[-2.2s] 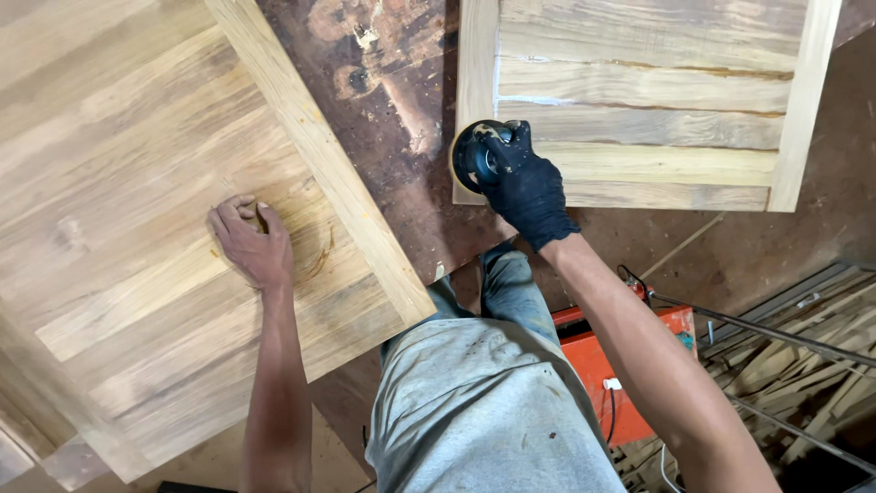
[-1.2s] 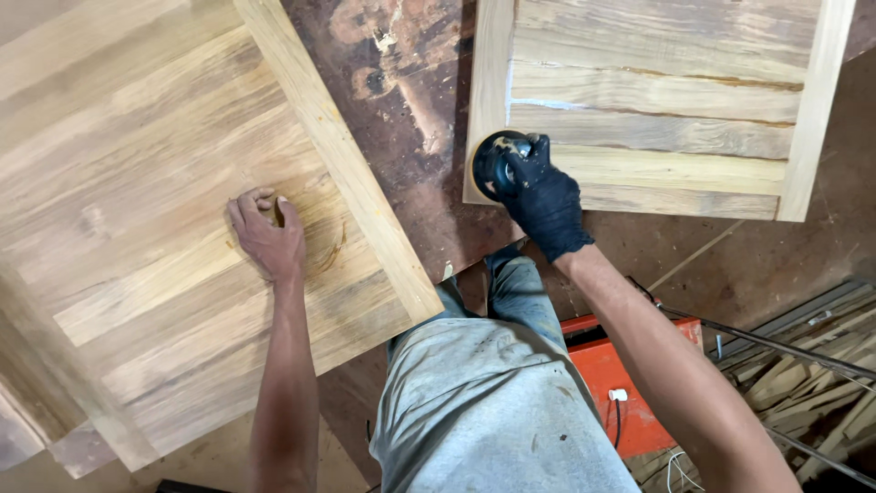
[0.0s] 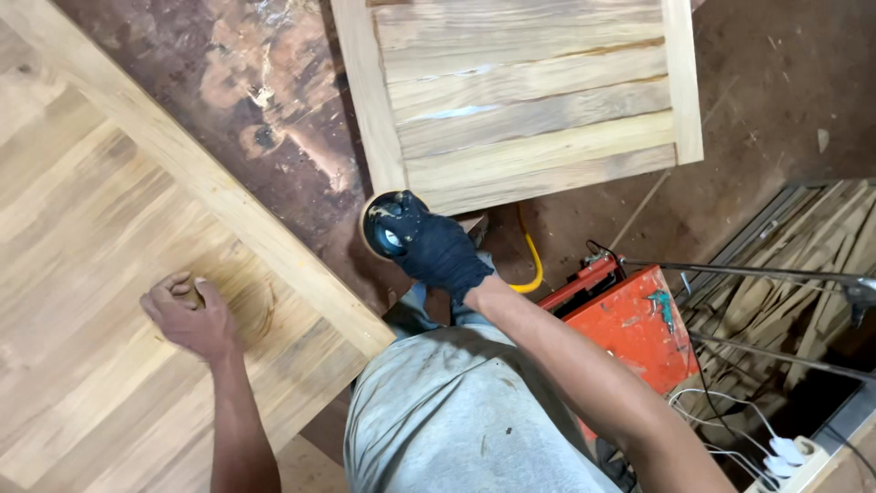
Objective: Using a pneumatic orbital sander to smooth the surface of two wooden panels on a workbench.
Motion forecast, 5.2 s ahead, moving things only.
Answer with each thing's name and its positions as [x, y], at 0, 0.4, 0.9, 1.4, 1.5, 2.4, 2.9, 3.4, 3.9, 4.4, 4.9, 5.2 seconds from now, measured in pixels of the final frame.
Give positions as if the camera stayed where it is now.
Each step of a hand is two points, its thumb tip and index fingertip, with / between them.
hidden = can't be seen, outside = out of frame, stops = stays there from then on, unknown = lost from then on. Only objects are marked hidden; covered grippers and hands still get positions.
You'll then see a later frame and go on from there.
black and blue pneumatic orbital sander: [394, 225] [480, 190] [404, 168] [393, 151] [400, 140] [412, 176] [443, 164] [434, 168] [427, 162] [408, 142] [405, 117] [400, 123]
right hand: [397, 241]/[381, 215] [471, 215]/[474, 176] [393, 190]/[396, 155] [385, 172]/[393, 123] [390, 160]/[401, 111] [409, 206]/[413, 158] [432, 182]/[434, 138] [421, 191]/[429, 145] [423, 185]/[429, 135] [394, 158]/[412, 110] [395, 133]/[398, 87] [395, 139]/[390, 95]

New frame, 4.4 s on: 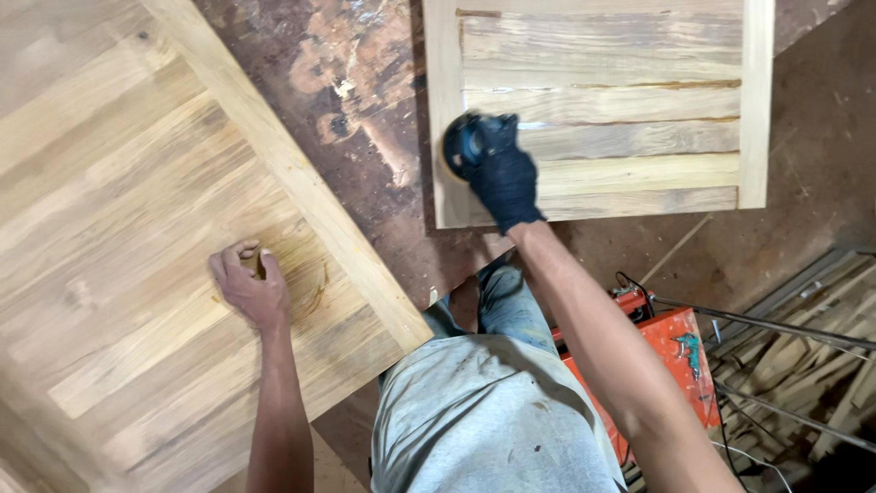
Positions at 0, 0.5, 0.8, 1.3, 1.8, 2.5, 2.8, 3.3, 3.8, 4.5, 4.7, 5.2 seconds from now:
black and blue pneumatic orbital sander: [474, 147] [477, 122] [472, 127] [491, 130] [491, 145] [495, 120] [464, 168] [536, 118] [547, 122] [568, 123] [565, 122] [456, 166]
right hand: [458, 160]/[482, 117] [464, 136]/[476, 93] [463, 142]/[467, 99] [481, 154]/[494, 111] [474, 164]/[490, 120] [477, 140]/[494, 92] [457, 188]/[462, 144] [516, 135]/[536, 90] [535, 140]/[552, 95] [550, 137]/[579, 101] [546, 136]/[578, 92] [457, 185]/[449, 142]

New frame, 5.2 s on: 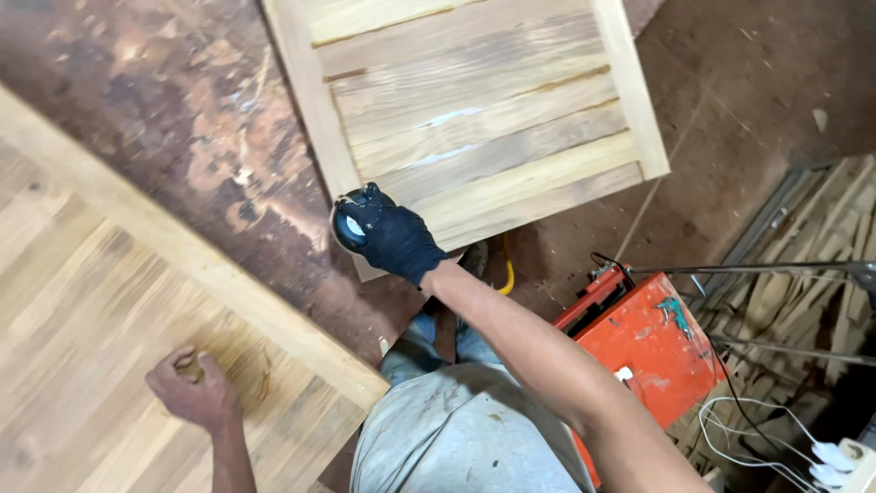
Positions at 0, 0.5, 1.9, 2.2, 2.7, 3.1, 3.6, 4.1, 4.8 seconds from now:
black and blue pneumatic orbital sander: [360, 222] [476, 143] [515, 140] [506, 142] [443, 209] [571, 137] [629, 148] [663, 145] [682, 145]
left hand: [200, 359]/[188, 350] [214, 336]/[204, 333] [364, 252]/[349, 253] [362, 255]/[347, 254] [364, 257]/[350, 251] [362, 251]/[352, 241] [362, 251]/[357, 244] stops
right hand: [368, 238]/[345, 203] [459, 160]/[466, 114] [508, 160]/[506, 113] [499, 164]/[501, 123] [439, 232]/[420, 210] [563, 151]/[567, 130] [610, 165]/[633, 132] [643, 155]/[668, 126] [663, 154]/[698, 117]

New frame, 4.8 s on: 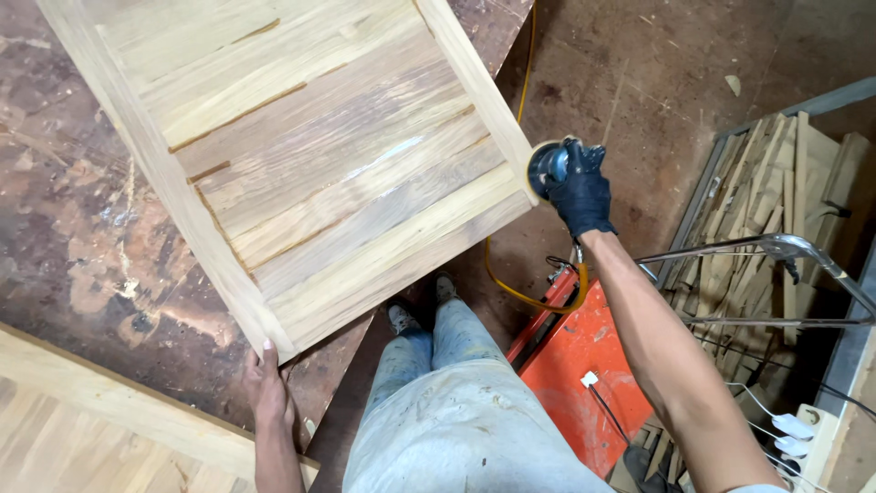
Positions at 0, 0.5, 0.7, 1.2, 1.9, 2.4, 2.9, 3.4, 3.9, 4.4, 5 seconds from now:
black and blue pneumatic orbital sander: [557, 170] [560, 179] [532, 195] [467, 221] [494, 136] [491, 133] [471, 150] [444, 160] [419, 178] [401, 217] [485, 156]
right hand: [542, 181]/[564, 142] [544, 189]/[569, 151] [530, 193]/[536, 177] [456, 233]/[474, 198] [483, 150]/[496, 106] [476, 152]/[491, 107] [458, 165]/[470, 123] [439, 181]/[445, 143] [411, 198]/[411, 153] [401, 236]/[401, 197] [472, 171]/[487, 127]

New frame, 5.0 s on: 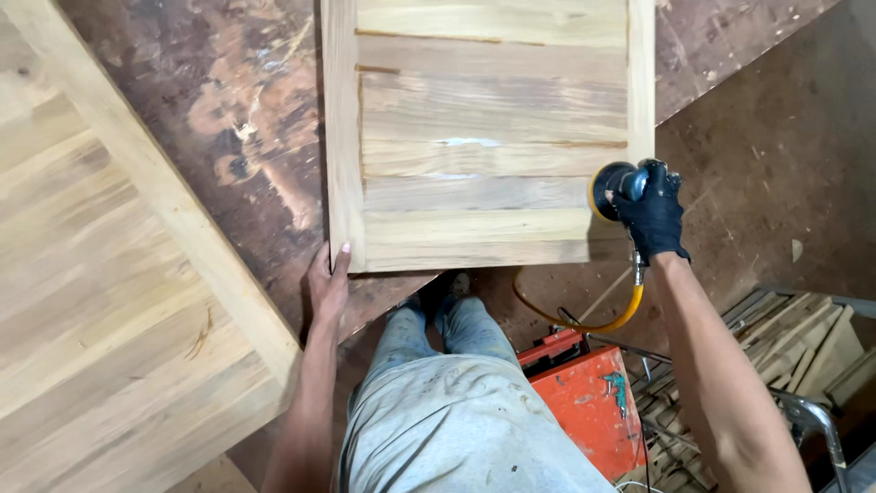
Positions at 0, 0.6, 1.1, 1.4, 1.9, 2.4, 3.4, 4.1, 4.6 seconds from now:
black and blue pneumatic orbital sander: [623, 190] [533, 181] [512, 175] [499, 173] [368, 217] [475, 198] [605, 149] [622, 138] [629, 140]
left hand: [345, 251]/[336, 237] [339, 254]/[330, 241] [340, 257]/[330, 243] [340, 253]/[330, 240] [321, 247]/[320, 242] [369, 230]/[347, 230] [350, 209]/[337, 225] stops
right hand: [604, 198]/[640, 166] [519, 194]/[544, 153] [497, 191]/[521, 147] [486, 187]/[510, 145] [344, 227]/[345, 201] [461, 215]/[473, 183] [591, 161]/[611, 123] [605, 146]/[636, 108] [612, 146]/[649, 113]

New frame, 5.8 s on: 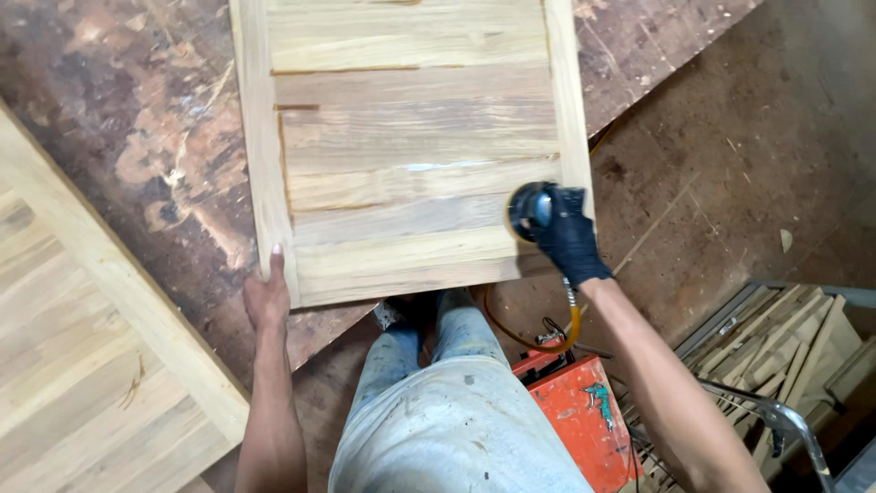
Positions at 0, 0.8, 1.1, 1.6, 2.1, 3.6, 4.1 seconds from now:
black and blue pneumatic orbital sander: [538, 211] [552, 211] [557, 216] [565, 210] [481, 176] [317, 224] [457, 209]
left hand: [278, 248]/[278, 262] [279, 246]/[279, 261] [277, 247]/[279, 263] [278, 248]/[280, 262] [275, 253]/[275, 265] [261, 285]/[273, 274] [255, 294]/[254, 293]
right hand: [522, 228]/[542, 191] [542, 224]/[565, 188] [547, 227]/[572, 192] [552, 219]/[579, 186] [472, 187]/[492, 145] [317, 240]/[305, 197] [463, 227]/[494, 184]

